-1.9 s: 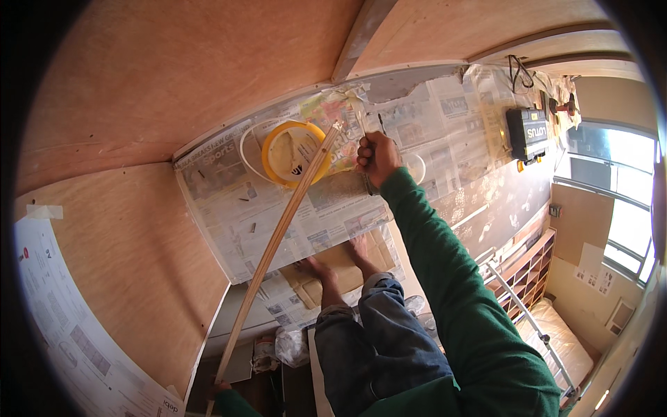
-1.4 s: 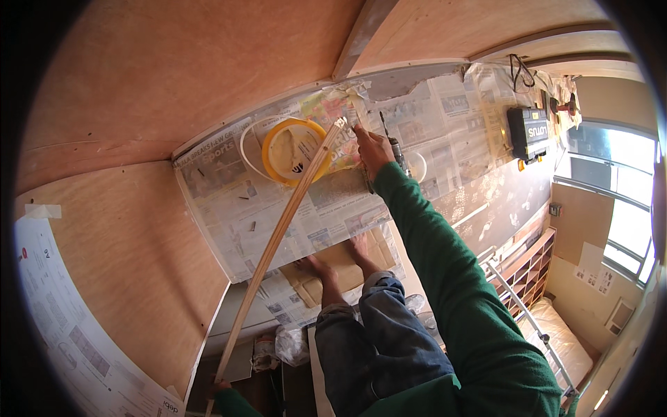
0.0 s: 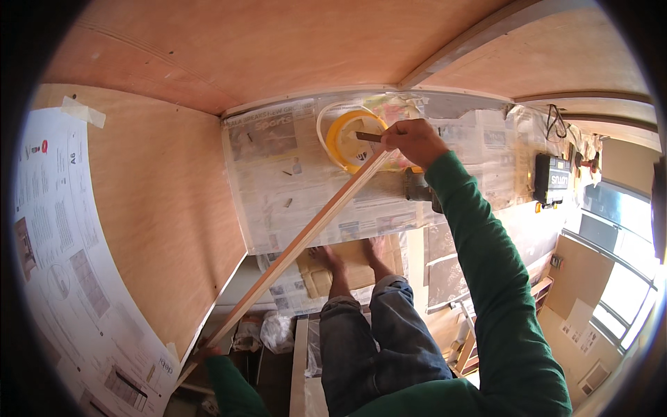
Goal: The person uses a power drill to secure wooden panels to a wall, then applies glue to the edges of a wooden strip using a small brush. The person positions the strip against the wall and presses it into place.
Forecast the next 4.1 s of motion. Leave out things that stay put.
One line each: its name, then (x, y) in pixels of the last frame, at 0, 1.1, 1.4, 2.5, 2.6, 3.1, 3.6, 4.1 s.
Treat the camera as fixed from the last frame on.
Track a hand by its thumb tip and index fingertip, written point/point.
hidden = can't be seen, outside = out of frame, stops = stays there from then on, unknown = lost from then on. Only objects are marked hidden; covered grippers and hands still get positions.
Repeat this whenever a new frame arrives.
long wooden strip: (261, 285) (264, 268) (264, 267) (261, 270) stops
small flat glue applicator: (370, 137) (425, 129) (429, 129) (420, 123) (420, 123) (423, 126) (424, 126) (418, 127)
right hand: (387, 138)/(387, 143) (437, 132)/(434, 131) (440, 133)/(436, 131) (432, 124)/(429, 123) stops

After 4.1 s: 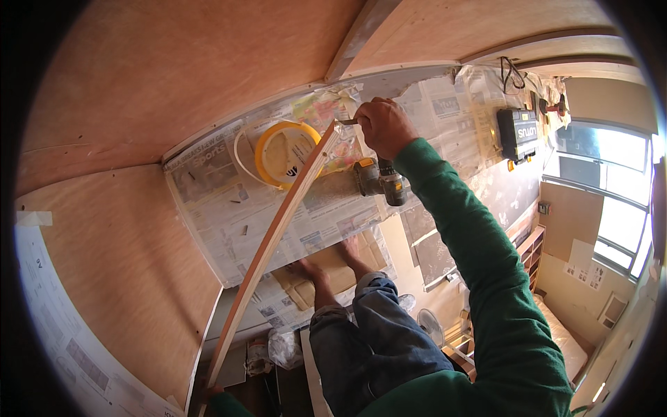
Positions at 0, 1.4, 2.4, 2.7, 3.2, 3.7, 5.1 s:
long wooden strip: (244, 295) (244, 296) (259, 311) (284, 342) (293, 385) (295, 411) outside
small flat glue applicator: (349, 122) (351, 118) (369, 71) (292, 138) (256, 201) (260, 267) (251, 288)
left hand: (203, 375)/(200, 377) (205, 376)/(202, 378) (215, 380)/(214, 379) (233, 413)/(236, 405) outside outside outside
right hand: (362, 117)/(361, 119) (365, 112)/(363, 114) (399, 75)/(389, 84) (321, 126)/(306, 135) (278, 191)/(271, 196) (276, 259)/(268, 261) (272, 291)/(261, 279)

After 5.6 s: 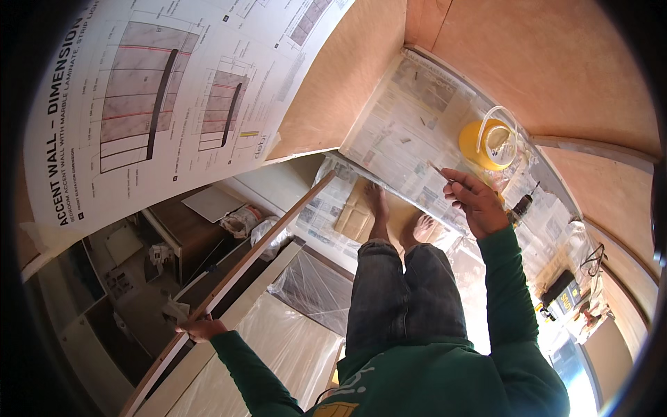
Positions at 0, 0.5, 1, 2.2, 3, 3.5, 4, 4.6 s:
long wooden strip: (231, 277) (239, 284) (242, 286) (285, 260) (289, 246) (289, 250) (289, 248) (302, 230)
small flat glue applicator: (437, 169) (433, 175) (431, 174) (420, 79) (407, 54) (406, 55) (409, 56) (446, 116)
left hand: (174, 328)/(189, 316) (184, 327)/(199, 313) (192, 325)/(207, 313) (214, 339)/(208, 338) (206, 320)/(187, 316) (207, 324)/(190, 321) (199, 322)/(185, 325) (276, 256)/(261, 248)
right hand: (457, 186)/(446, 174) (449, 189)/(439, 180) (447, 188)/(437, 179) (418, 88)/(414, 90) (402, 58)/(405, 63) (403, 59)/(405, 64) (403, 58)/(405, 66) (453, 131)/(451, 126)

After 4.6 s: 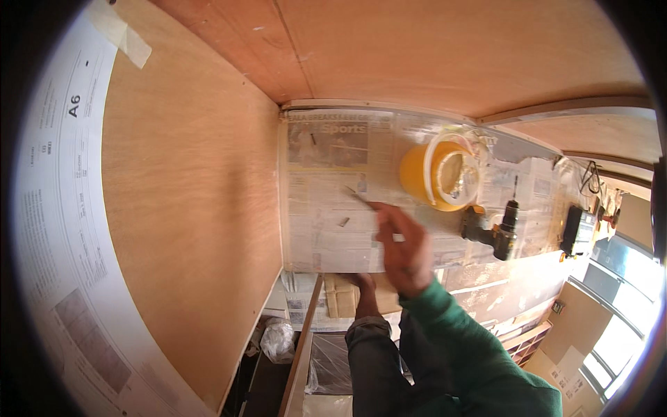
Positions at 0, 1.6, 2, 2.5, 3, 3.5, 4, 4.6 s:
long wooden strip: (298, 354) (300, 368) stops
small flat glue applicator: (361, 198) (450, 177) (467, 184) (446, 177) (446, 167) (473, 175) (390, 159) (283, 121)
left hand: (293, 392)/(276, 391) (354, 259)/(341, 252) (345, 258)/(336, 253) (347, 257)/(334, 253) (344, 257)/(333, 253) (344, 258)/(335, 254) (288, 415)/(281, 411) outside
right hand: (380, 214)/(374, 207) (466, 183)/(462, 185) (480, 188)/(471, 189) (461, 186)/(454, 182) (460, 176)/(452, 173) (485, 182)/(473, 178) (402, 181)/(386, 167) (284, 135)/(290, 135)

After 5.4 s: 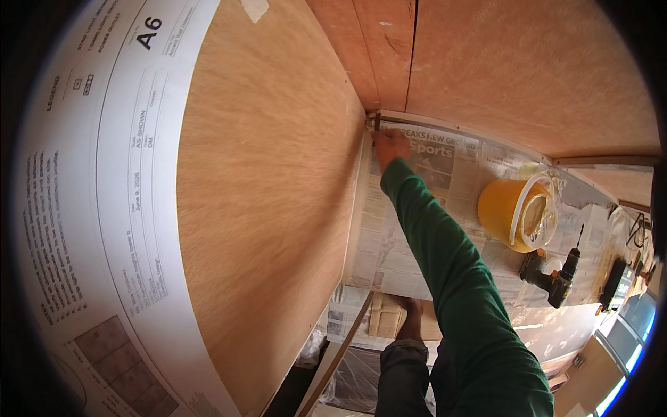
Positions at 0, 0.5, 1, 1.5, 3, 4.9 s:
small flat glue applicator: (377, 123) (373, 128) (378, 127) (379, 122) (378, 121) (510, 275)
right hand: (374, 132)/(378, 134) (372, 139)/(378, 138) (380, 136)/(380, 133) (380, 130)/(382, 128) (376, 127)/(380, 128) (512, 295)/(516, 288)

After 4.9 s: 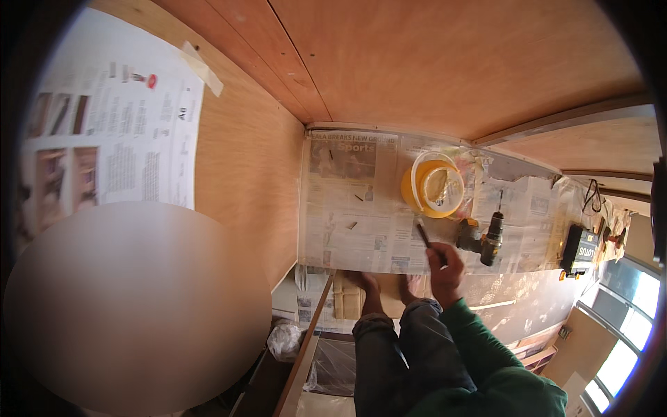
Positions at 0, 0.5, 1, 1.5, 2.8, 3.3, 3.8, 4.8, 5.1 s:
long wooden strip: (299, 358) outside outside (294, 407) outside outside outside outside outside
small flat glue applicator: (423, 235) (462, 250) (480, 230) (444, 180) (463, 178) (446, 179) (431, 180) (433, 236) (370, 298)
right hand: (427, 251)/(431, 245) (470, 262)/(463, 254) (487, 241)/(483, 236) (450, 183)/(449, 180) (460, 189)/(460, 192) (452, 184)/(449, 179) (435, 181)/(433, 177) (439, 244)/(431, 234) (377, 303)/(373, 297)

